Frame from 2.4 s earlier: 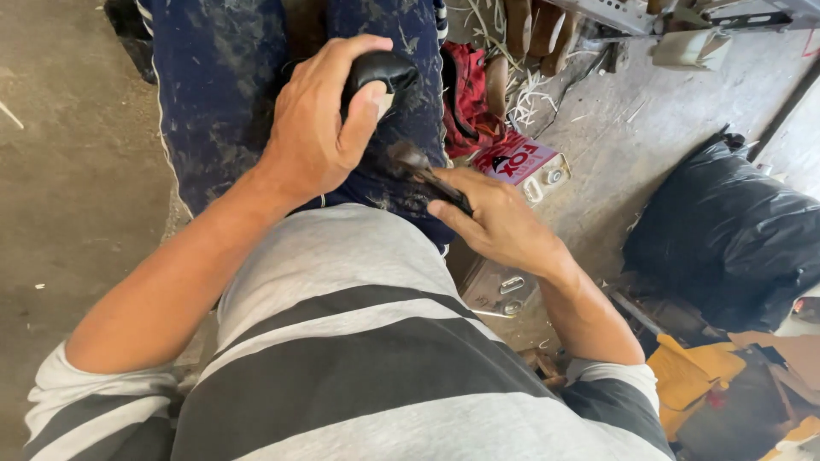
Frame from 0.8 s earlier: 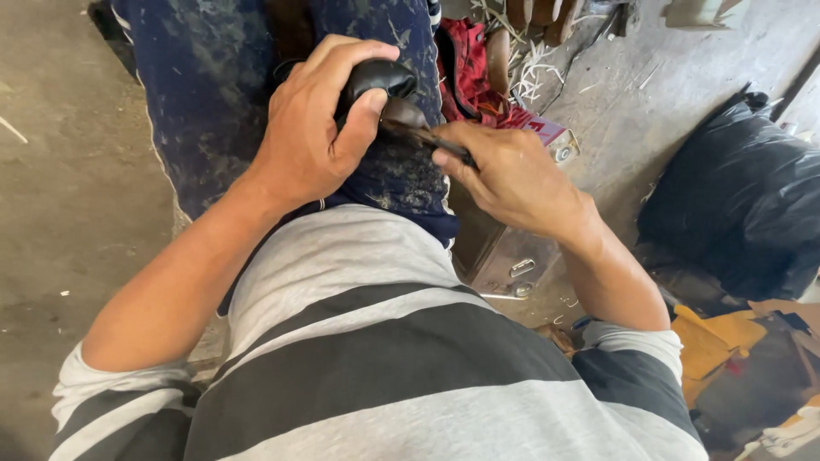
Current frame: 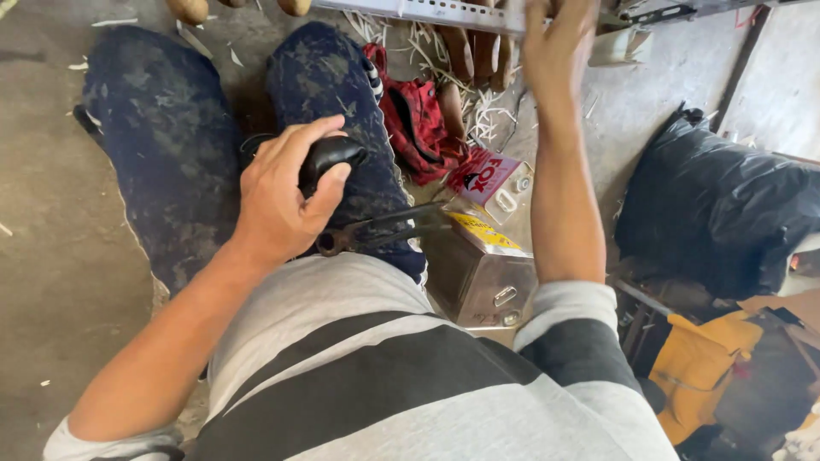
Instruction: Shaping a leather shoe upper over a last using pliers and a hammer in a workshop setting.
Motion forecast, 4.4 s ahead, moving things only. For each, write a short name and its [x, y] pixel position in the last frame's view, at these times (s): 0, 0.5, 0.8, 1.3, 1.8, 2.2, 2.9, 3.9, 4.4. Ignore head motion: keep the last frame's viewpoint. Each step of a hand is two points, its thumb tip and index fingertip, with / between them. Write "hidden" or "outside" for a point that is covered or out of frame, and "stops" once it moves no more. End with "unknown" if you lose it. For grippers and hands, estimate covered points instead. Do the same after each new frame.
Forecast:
black leather shoe on a last: [318, 159] [321, 163] [252, 178] [235, 178] [273, 143] [263, 133] [265, 125] [259, 183] [261, 156]
wooden-handled cobbler's hammer: hidden [509, 51] [428, 151] [429, 122] [402, 109] [355, 145] [346, 116] [450, 109] [433, 147]
left hand: [341, 165]/[341, 124] [361, 156]/[313, 92] [362, 163]/[309, 92] [355, 157]/[288, 86] [260, 84]/[178, 30] [263, 98]/[177, 35] [261, 91]/[174, 29] [324, 111]/[328, 84] [342, 141]/[284, 80]
right hand: outside [484, 77]/[481, 97] [400, 174]/[402, 140] [407, 146]/[417, 148] [388, 147]/[379, 136] [313, 159]/[325, 142] [311, 138]/[323, 113] [422, 124]/[416, 119] [404, 154]/[421, 113]

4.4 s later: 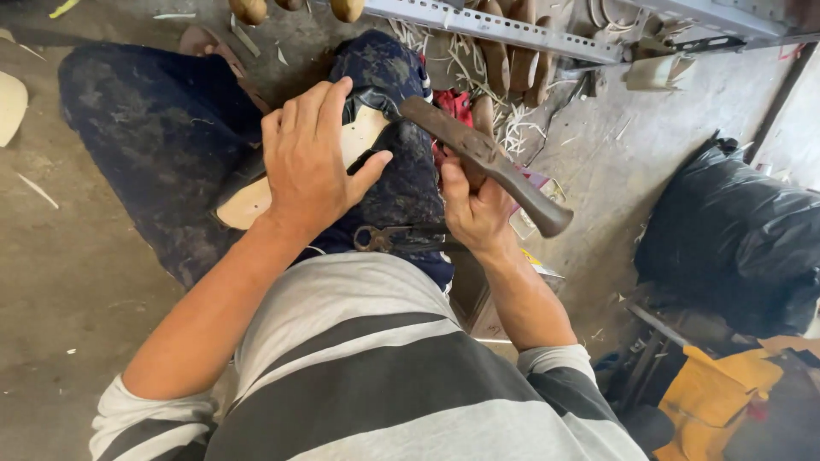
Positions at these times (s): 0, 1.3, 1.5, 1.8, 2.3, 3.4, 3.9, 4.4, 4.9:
black leather shoe on a last: [314, 156] [309, 160] [319, 152] [329, 171] [331, 167] [304, 154] [310, 149] [311, 147] [311, 158]
wooden-handled cobbler's hammer: [479, 160] [433, 141] [512, 147] [509, 155] [489, 155] [490, 154] [458, 129] [445, 104] outside
left hand: [391, 148]/[345, 86] [384, 152]/[341, 84] [386, 146]/[350, 91] [400, 174]/[375, 132] [399, 165]/[378, 137] [330, 209]/[261, 148] [314, 188]/[295, 162] [312, 183]/[293, 161] [307, 219]/[304, 230]
right hand: [450, 165]/[471, 126] [453, 147]/[460, 132] [477, 147]/[470, 138] [492, 172]/[471, 166] [460, 176]/[469, 153] [472, 161]/[473, 170] [437, 143]/[448, 144] [423, 121]/[443, 177] outside

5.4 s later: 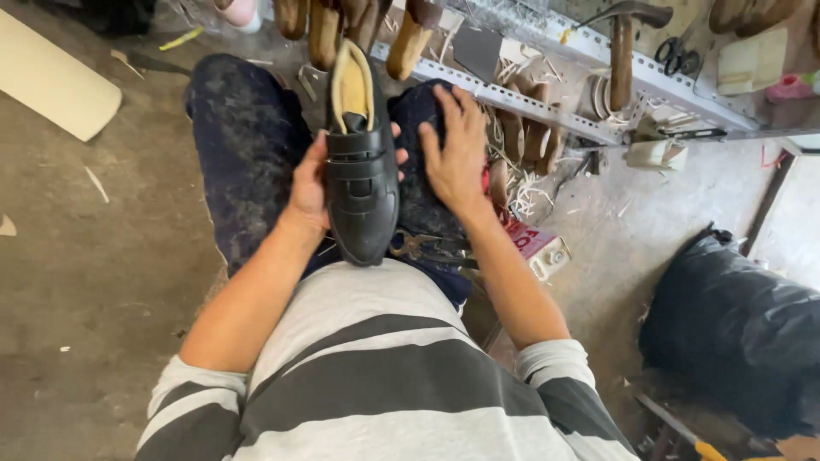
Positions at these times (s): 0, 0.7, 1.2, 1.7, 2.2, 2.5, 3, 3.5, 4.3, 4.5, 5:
black leather shoe on a last: [361, 164] [352, 166] [353, 166] [343, 166] [380, 143] [392, 143] [393, 140] [384, 148] stops
metal lasting pliers: [429, 248] [429, 248] [429, 248] [438, 238] [439, 196] [450, 162] [457, 172] [451, 222] [449, 175] [447, 168] [453, 171]
left hand: [324, 133]/[396, 131] [320, 133]/[369, 138] [320, 133]/[369, 141] [344, 167]/[309, 101] [397, 161]/[398, 118] [398, 145]/[413, 119] [407, 148]/[412, 121] [406, 160]/[402, 119] [402, 166]/[410, 117] stops
right hand: [426, 123]/[439, 88] [419, 106]/[427, 83] [425, 109]/[434, 86] [457, 245]/[446, 247] [437, 221]/[443, 227] [461, 187]/[461, 197] [470, 200]/[465, 193] [449, 244]/[436, 236] [470, 201]/[449, 181] [469, 191]/[443, 176] [471, 195]/[467, 204]

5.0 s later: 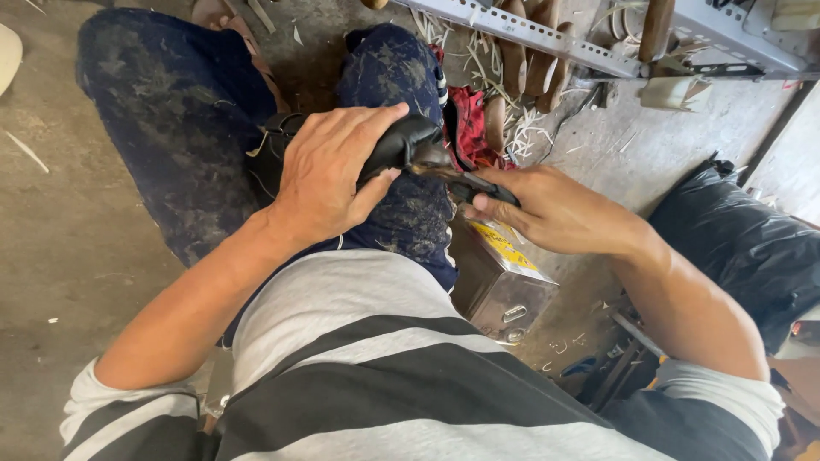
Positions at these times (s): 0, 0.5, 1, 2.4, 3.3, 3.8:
black leather shoe on a last: [365, 151] [350, 127] [359, 142] [327, 167] [369, 143] [335, 181]
metal lasting pliers: [454, 178] [432, 160] [441, 180] [447, 179] [439, 171] [459, 207]
left hand: [394, 169]/[401, 111] [379, 150]/[388, 80] [392, 167]/[397, 100] [393, 165]/[403, 115] [382, 157]/[393, 101] [404, 178]/[415, 141]
right hand: [475, 203]/[469, 205] [442, 185]/[439, 173] [446, 197]/[443, 190] [513, 204]/[497, 198] [451, 201]/[442, 193] [472, 248]/[468, 206]

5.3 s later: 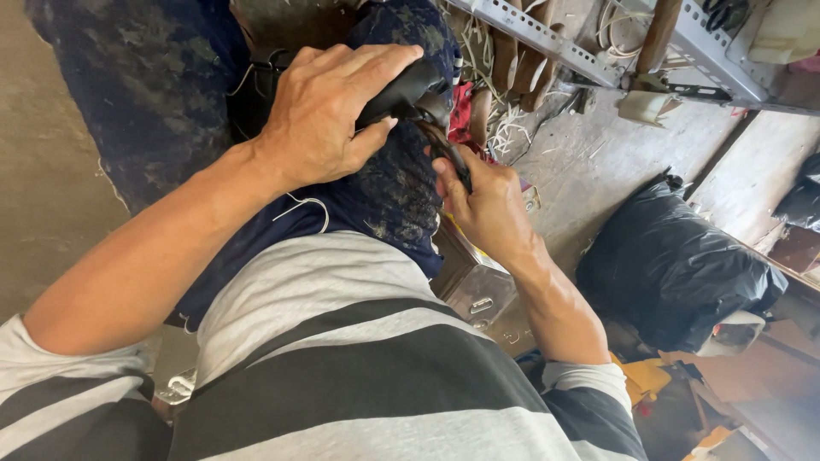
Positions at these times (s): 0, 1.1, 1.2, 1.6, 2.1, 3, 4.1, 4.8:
black leather shoe on a last: [359, 92] [348, 134] [356, 122] [396, 109] [377, 131] [342, 137] [314, 131] [340, 112]
metal lasting pliers: [439, 138] [453, 180] [456, 191] [483, 164] [464, 190] [453, 254] stops
wooden-handled cobbler's hammer: [659, 33] [659, 33] [659, 33] [659, 33] [659, 33] hidden [537, 142] [516, 165]
left hand: [388, 123]/[415, 49] [426, 137]/[425, 101] [423, 120]/[416, 88] [423, 108]/[423, 69] [420, 141]/[427, 108] [448, 150]/[438, 108] [442, 139]/[426, 98] [437, 110]/[417, 82]
right hand: [439, 167]/[438, 168] [443, 188]/[454, 191] [451, 199]/[464, 208] [460, 176]/[449, 139] [442, 208]/[443, 206] unknown

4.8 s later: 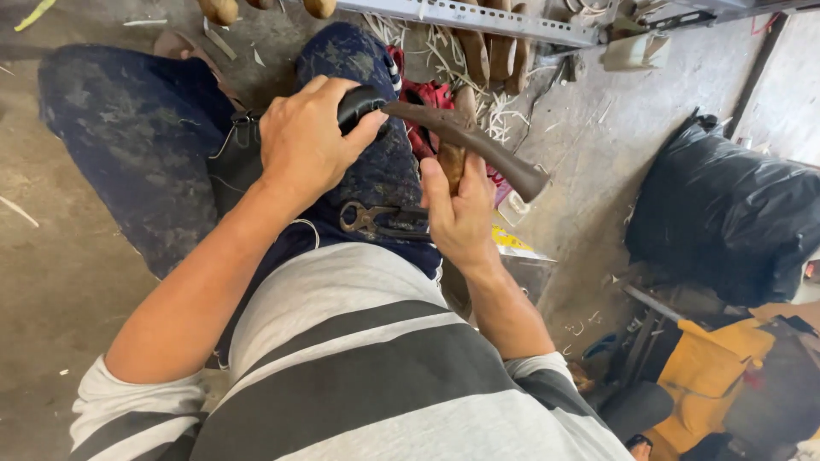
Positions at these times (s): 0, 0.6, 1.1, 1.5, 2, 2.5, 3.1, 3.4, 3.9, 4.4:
black leather shoe on a last: [295, 138] [288, 124] [284, 120] [300, 116] [288, 139] [281, 154] [278, 168] [292, 157] [276, 187] [330, 119]
wooden-handled cobbler's hammer: [459, 141] [455, 142] [429, 126] [477, 112] [516, 158] [406, 105] [517, 99] outside [589, 13] [493, 113]
left hand: [379, 112]/[358, 93] [373, 105]/[349, 88] [368, 98]/[345, 86] [369, 103]/[342, 78] [367, 134]/[315, 61] [363, 148]/[320, 67] [366, 179]/[355, 128] [343, 207]/[348, 186] [359, 235]/[368, 201] [308, 164]/[290, 114]
right hand: [432, 160]/[435, 146] [409, 154]/[419, 135] [399, 146]/[406, 131] [460, 127]/[465, 111] [481, 169]/[464, 149] [390, 113]/[407, 107] [498, 104]/[501, 97] [589, 3]/outside [565, 31]/[565, 24] [476, 124]/[480, 123]

